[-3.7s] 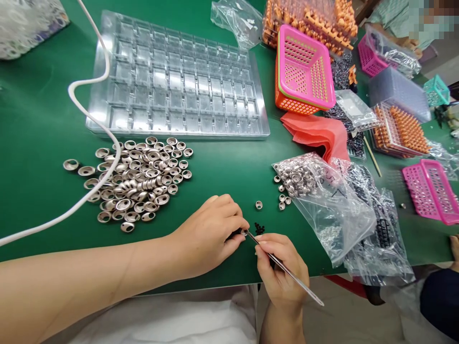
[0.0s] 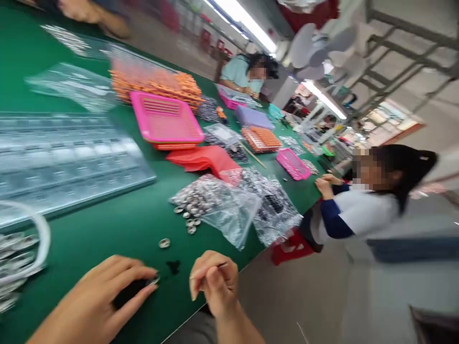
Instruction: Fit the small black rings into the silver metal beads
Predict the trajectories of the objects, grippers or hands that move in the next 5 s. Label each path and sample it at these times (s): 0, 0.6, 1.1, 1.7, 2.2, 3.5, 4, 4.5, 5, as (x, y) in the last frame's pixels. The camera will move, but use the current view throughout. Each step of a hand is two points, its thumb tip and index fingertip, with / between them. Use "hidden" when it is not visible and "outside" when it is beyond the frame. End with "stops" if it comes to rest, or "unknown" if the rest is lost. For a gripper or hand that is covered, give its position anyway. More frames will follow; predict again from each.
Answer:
metal tweezers: (209, 270) (203, 268) (177, 260) (177, 262) (177, 262) (177, 267) (175, 267) (168, 265) (173, 266)
right hand: (209, 273)/(192, 281) (209, 257)/(188, 275) (200, 236)/(176, 269) (191, 240)/(182, 275) (189, 240)/(181, 276) (184, 247)/(179, 283) (184, 247)/(176, 283) (175, 246)/(168, 281) (185, 246)/(175, 281)

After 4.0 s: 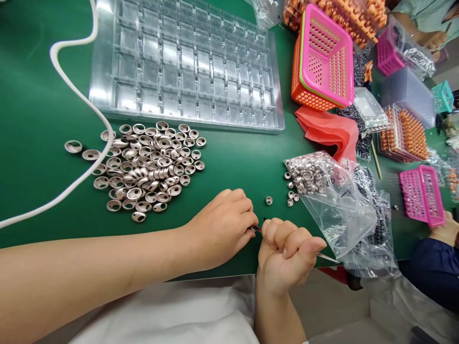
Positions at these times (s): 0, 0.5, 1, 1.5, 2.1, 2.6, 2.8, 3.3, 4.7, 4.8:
metal tweezers: (297, 246) (293, 239) (295, 242) (297, 247) (297, 243) (316, 239) (316, 240) (320, 260) (296, 243) (296, 243)
right hand: (321, 239)/(289, 258) (313, 231)/(284, 250) (323, 239)/(289, 254) (323, 242)/(288, 257) (328, 247)/(291, 261) (309, 236)/(313, 217) (306, 238)/(310, 218) (340, 258)/(308, 263) (301, 241)/(275, 250) (301, 242)/(275, 250)

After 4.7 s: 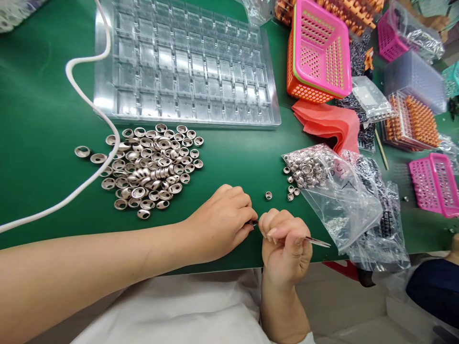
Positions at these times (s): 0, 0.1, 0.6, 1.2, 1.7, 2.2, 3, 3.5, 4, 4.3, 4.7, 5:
right hand: (297, 231)/(272, 241) (298, 233)/(272, 241) (301, 233)/(274, 244) (297, 232)/(271, 242) (304, 235)/(276, 243) (297, 233)/(271, 243) (299, 234)/(273, 244) (295, 232)/(271, 241) (307, 237)/(280, 243) (303, 236)/(276, 242) (296, 234)/(272, 241) (302, 236)/(275, 243)

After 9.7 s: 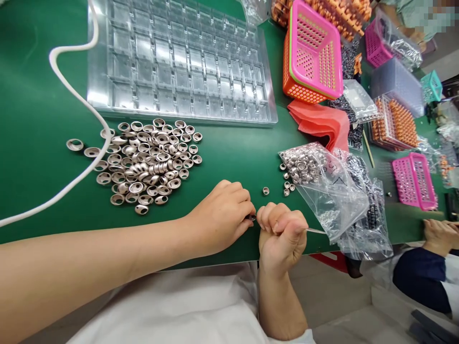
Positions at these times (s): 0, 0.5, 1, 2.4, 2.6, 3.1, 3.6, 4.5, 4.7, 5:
metal tweezers: (290, 226) (290, 227) (287, 228) (305, 232) (295, 227) (291, 228) (290, 228) (287, 229) (286, 230) (282, 231)
right hand: (302, 222)/(277, 236) (304, 222)/(278, 237) (294, 224)/(274, 238) (324, 225)/(297, 242) (312, 219)/(287, 241) (302, 219)/(279, 240) (300, 221)/(274, 239) (301, 223)/(272, 237) (298, 223)/(272, 239) (290, 222)/(268, 238)

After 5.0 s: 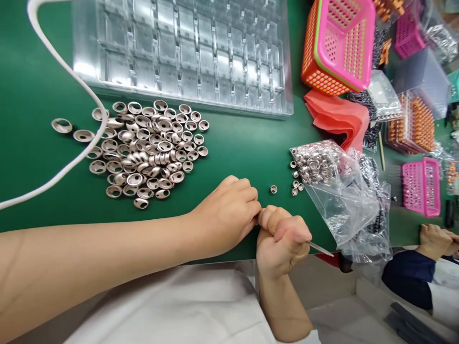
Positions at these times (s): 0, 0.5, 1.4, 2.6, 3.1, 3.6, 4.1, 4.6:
metal tweezers: (296, 238) (321, 236) (307, 235) (301, 234) (299, 231) (297, 238) (300, 238) (314, 244)
right hand: (307, 230)/(278, 242) (342, 233)/(312, 242) (322, 233)/(293, 241) (313, 234)/(284, 243) (310, 224)/(284, 241) (299, 229)/(279, 245) (312, 230)/(285, 244) (335, 242)/(300, 252)

